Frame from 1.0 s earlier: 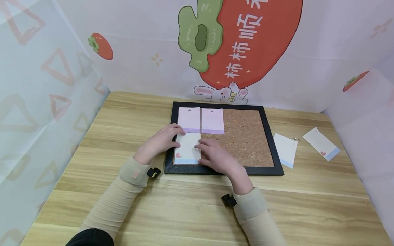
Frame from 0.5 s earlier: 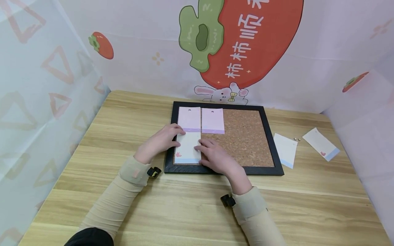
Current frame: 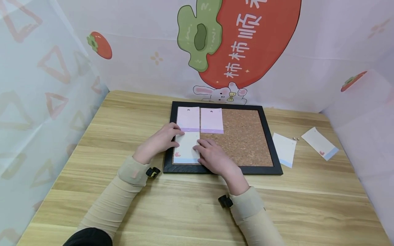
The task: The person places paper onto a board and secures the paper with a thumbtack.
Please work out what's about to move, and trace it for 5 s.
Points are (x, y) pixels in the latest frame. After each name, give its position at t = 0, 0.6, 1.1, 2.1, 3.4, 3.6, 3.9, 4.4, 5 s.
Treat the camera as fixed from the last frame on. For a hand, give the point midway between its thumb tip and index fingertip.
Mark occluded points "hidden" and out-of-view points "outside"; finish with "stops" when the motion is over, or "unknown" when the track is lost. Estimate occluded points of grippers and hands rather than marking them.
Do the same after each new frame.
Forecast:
left hand: (178, 140) (178, 140) (177, 137) (155, 123) (156, 132) (156, 132) (155, 132) (155, 132) (158, 129)

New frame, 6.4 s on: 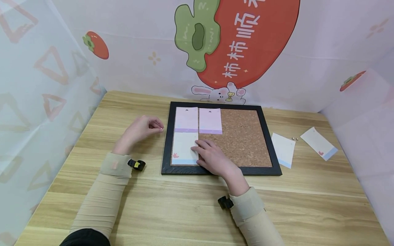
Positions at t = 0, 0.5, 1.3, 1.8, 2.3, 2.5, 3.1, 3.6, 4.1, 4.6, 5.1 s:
small metal thumbtack: (163, 130) (165, 129) (166, 133) hidden hidden hidden hidden (179, 133) (184, 135) stops
left hand: (159, 130) (161, 129) (162, 134) (164, 131) (165, 130) (166, 129) (170, 131) (176, 134) (181, 136) (185, 135) (185, 135)

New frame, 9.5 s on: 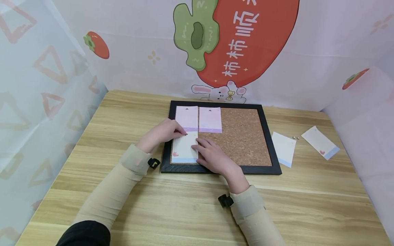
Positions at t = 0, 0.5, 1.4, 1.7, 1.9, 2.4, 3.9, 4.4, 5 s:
left hand: (181, 135) (176, 132) (168, 130) (169, 132) (169, 133) (165, 132) (163, 134) stops
right hand: (191, 154) (192, 153) (209, 144) (223, 138) (235, 136) (268, 138) (286, 150) (281, 150) (291, 144)

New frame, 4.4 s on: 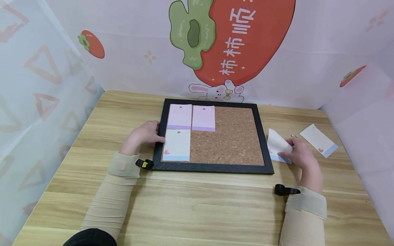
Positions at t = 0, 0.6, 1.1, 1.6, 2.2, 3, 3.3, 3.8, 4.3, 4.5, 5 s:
white note paper with blue strip: (279, 146) (282, 146) (287, 142) (280, 139) (256, 137) (221, 139) (209, 141) (207, 143) (205, 145) (204, 144) (202, 145)
right hand: (280, 148) (290, 143) (297, 141) (289, 137) (265, 135) (229, 137) (218, 139) (215, 141) (214, 142) (213, 141) (209, 146)

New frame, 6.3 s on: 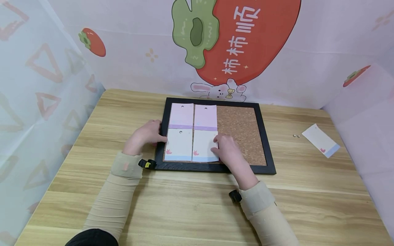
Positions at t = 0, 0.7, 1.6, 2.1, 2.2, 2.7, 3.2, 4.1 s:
left hand: (161, 132) (161, 132) (161, 132) (162, 132) (163, 132) (173, 131) (193, 148) (194, 150)

